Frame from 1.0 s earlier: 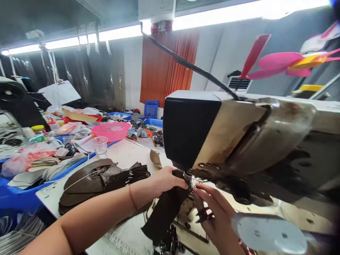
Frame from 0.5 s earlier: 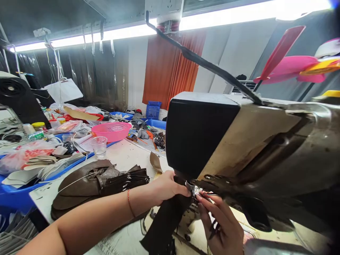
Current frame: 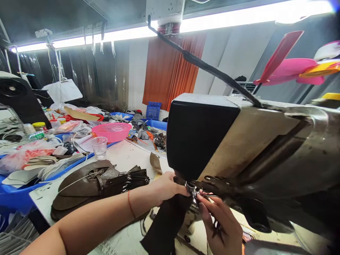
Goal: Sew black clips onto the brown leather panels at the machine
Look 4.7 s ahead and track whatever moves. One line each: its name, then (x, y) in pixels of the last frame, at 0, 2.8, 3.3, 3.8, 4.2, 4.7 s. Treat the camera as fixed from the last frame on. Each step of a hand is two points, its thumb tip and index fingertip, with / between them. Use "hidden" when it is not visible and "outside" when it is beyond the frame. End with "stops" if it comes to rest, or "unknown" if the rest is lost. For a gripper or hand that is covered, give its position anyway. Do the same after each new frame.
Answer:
brown leather panel: (167, 222) outside outside outside outside outside
red-handled thread snips: (217, 227) outside (184, 253) outside outside outside
left hand: (194, 195)/(193, 189) outside outside/(150, 252) outside outside outside
right hand: (200, 207)/(197, 198) (172, 250)/(180, 244) (176, 244)/(178, 237) outside outside outside

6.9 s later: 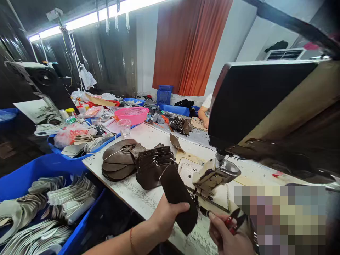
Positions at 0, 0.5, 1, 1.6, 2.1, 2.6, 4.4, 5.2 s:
brown leather panel: (178, 198) (186, 206) (188, 207) (196, 171) (161, 194) (157, 188) (157, 188) (154, 187)
red-handled thread snips: (232, 222) (229, 223) (229, 222) (239, 200) (223, 212) (210, 222) hidden (197, 225)
left hand: (191, 208)/(188, 197) (200, 218)/(197, 205) (201, 217)/(199, 203) (207, 178)/(204, 171) (171, 203)/(170, 190) (170, 198)/(170, 194) (170, 200)/(169, 195) (166, 198)/(166, 194)
right hand: (209, 210)/(215, 222) (205, 214)/(207, 222) (204, 212)/(206, 222) (232, 192)/(225, 182) unknown

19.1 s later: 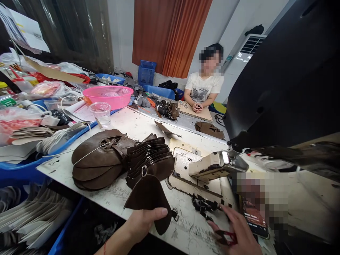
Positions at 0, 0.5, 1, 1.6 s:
brown leather panel: (150, 200) (152, 199) (153, 198) (143, 193)
red-handled thread snips: (225, 237) (206, 225) (193, 216) (177, 204)
right hand: (213, 220)/(218, 205) (214, 223)/(201, 203) unknown

